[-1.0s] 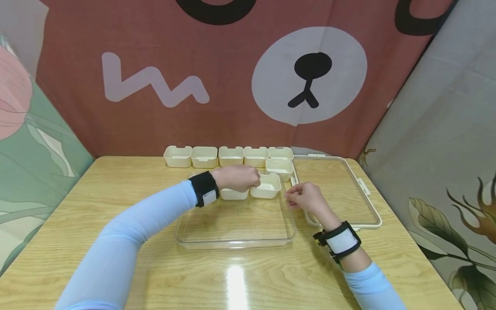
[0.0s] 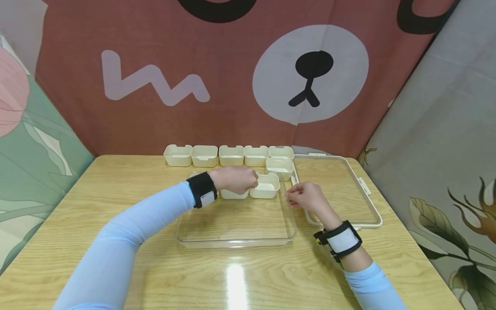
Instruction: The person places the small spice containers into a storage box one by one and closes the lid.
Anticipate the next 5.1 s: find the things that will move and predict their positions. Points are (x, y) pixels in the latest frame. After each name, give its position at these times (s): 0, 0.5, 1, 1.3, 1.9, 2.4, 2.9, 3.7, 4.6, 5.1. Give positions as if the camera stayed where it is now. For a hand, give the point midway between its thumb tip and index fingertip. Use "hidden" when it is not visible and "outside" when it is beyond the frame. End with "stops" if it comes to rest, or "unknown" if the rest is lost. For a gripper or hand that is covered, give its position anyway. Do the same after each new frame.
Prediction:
left hand: (249, 186) (248, 186) (249, 187) (250, 186) (261, 169) (267, 160) (271, 160) (271, 169) (266, 169) (268, 165)

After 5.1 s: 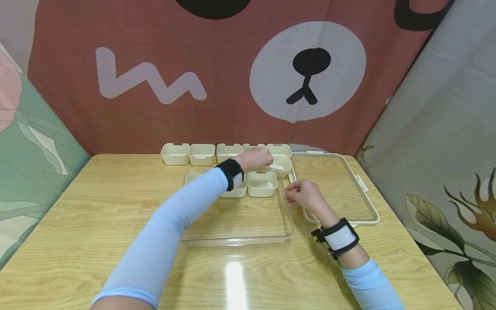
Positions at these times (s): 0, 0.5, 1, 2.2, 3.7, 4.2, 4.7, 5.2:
small cream spice container: (278, 165) (282, 162) (281, 155) (266, 163) (236, 181) (226, 189) (215, 197) (206, 203)
left hand: (266, 164) (271, 162) (269, 156) (254, 163) (221, 185) (207, 194) (196, 203) (189, 209)

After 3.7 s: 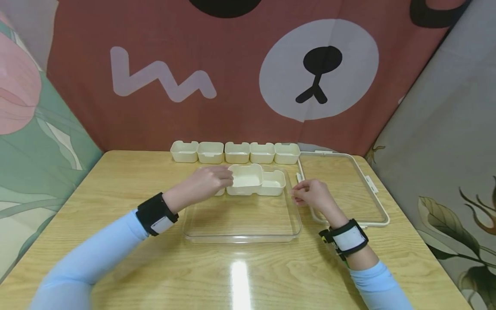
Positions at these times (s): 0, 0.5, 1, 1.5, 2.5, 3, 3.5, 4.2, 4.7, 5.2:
small cream spice container: (245, 179) (235, 187) (224, 195) (215, 201) (210, 200) stops
left hand: (230, 183) (216, 191) (205, 200) (198, 206) (191, 204) (188, 204) (190, 202) (194, 202) (199, 184) (192, 167)

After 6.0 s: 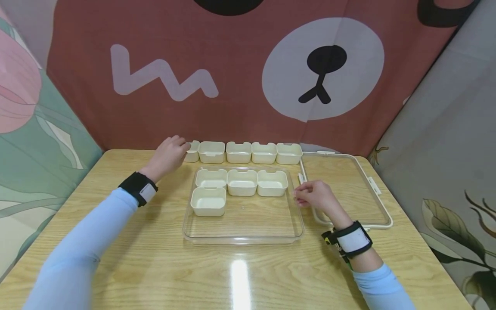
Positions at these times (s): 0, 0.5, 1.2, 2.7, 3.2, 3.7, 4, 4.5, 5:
small cream spice container: (191, 152) (191, 152) (187, 152) (181, 146) (188, 145) (199, 148) (206, 152) (219, 164) (235, 179)
left hand: (189, 150) (184, 150) (182, 155) (178, 152) (184, 149) (195, 154) (202, 158) (215, 169) (226, 186)

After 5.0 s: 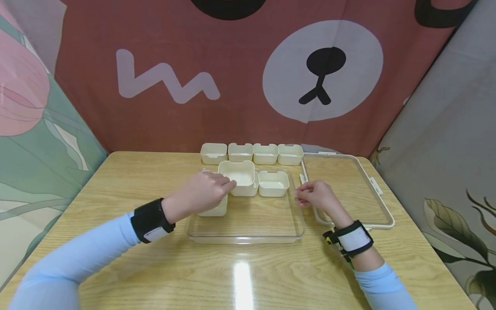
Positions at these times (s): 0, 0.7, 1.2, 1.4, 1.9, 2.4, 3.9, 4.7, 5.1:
small cream spice container: (236, 175) (248, 188) (247, 198) (246, 202) stops
left hand: (228, 186) (237, 199) (236, 207) (236, 209) (236, 209) (236, 208) (238, 206) (236, 195) (222, 168)

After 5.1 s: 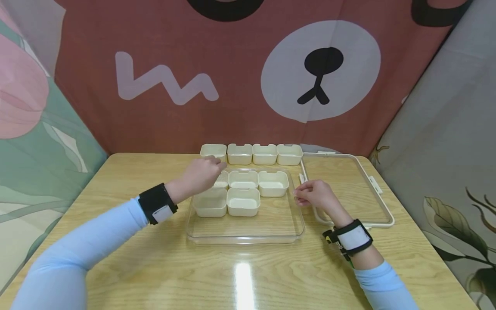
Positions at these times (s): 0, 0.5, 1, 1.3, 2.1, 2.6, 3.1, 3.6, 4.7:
small cream spice container: (214, 152) (214, 152) (214, 152) (214, 152) (214, 154) (214, 155) (215, 154) (214, 153) (221, 143)
left hand: (222, 168) (211, 151) (204, 148) (203, 149) (209, 155) (209, 157) (209, 157) (208, 155) (215, 149)

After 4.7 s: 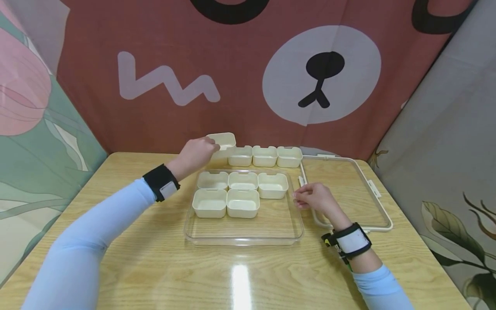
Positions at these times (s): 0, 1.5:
small cream spice container: (222, 144) (268, 171)
left hand: (216, 150) (256, 179)

